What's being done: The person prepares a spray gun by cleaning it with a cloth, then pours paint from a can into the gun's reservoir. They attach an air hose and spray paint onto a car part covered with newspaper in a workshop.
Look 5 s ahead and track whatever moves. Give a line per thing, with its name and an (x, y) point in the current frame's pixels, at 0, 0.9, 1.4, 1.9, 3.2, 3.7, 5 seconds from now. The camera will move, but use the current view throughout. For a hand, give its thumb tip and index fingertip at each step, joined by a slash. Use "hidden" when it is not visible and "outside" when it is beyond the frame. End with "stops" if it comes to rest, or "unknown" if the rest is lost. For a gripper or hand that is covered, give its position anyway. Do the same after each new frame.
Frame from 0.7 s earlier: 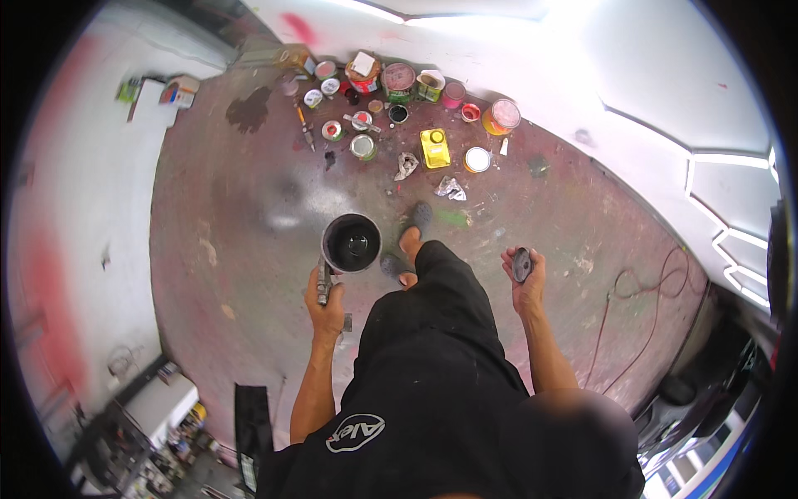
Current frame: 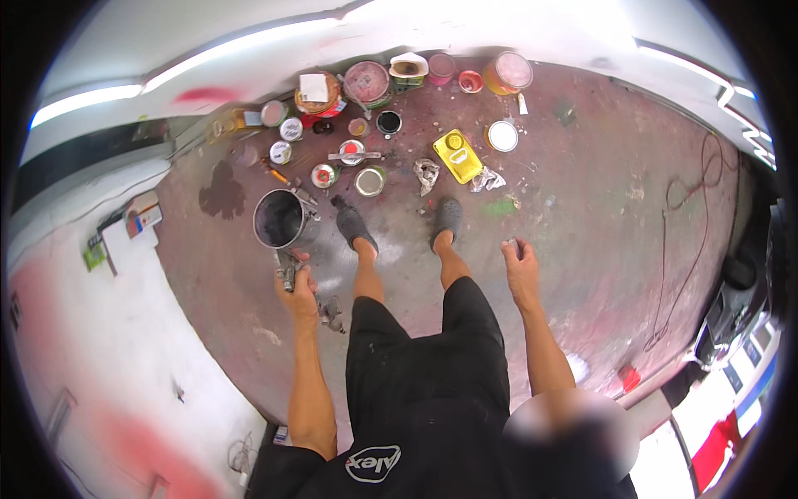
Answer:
metal spray gun with paint cup: (284, 237) (377, 83) (387, 71) (400, 68) (406, 64) (402, 64) (399, 60)
round gray spray cup lid: (517, 251) (467, 160) (460, 159) stops
left hand: (306, 268)/(297, 252) (371, 108)/(356, 88) (377, 88)/(370, 64) (382, 85)/(388, 61) (380, 84)/(394, 62) (373, 86)/(387, 64) (370, 82)/(385, 62)
right hand: (505, 244)/(515, 239) (461, 161)/(481, 150) (448, 163)/(473, 146) (445, 172)/(471, 145) stops

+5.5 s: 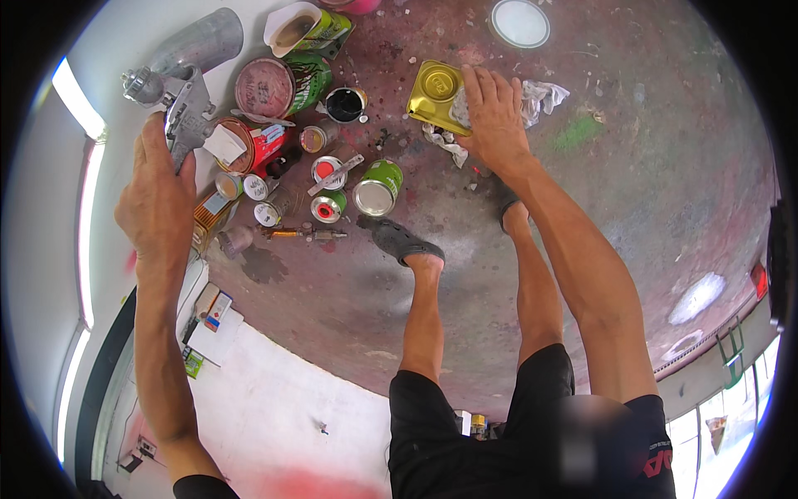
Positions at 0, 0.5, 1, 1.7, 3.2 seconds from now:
metal spray gun with paint cup: (183, 84) (186, 85) (199, 78) (209, 71) (492, 195)
yellow rectangular can: (441, 96) (442, 96) (441, 96) (444, 97) (584, 197)
round gray spray cup lid: (461, 107) (461, 107) (461, 108) (465, 108) (603, 221)
left hand: (180, 154)/(158, 120) (183, 153)/(162, 117) (193, 143)/(174, 109) (208, 126)/(184, 96) (481, 228)/(454, 198)
right hand: (462, 131)/(466, 66) (462, 132)/(466, 67) (462, 132)/(465, 66) (461, 133)/(464, 65) (608, 264)/(567, 179)

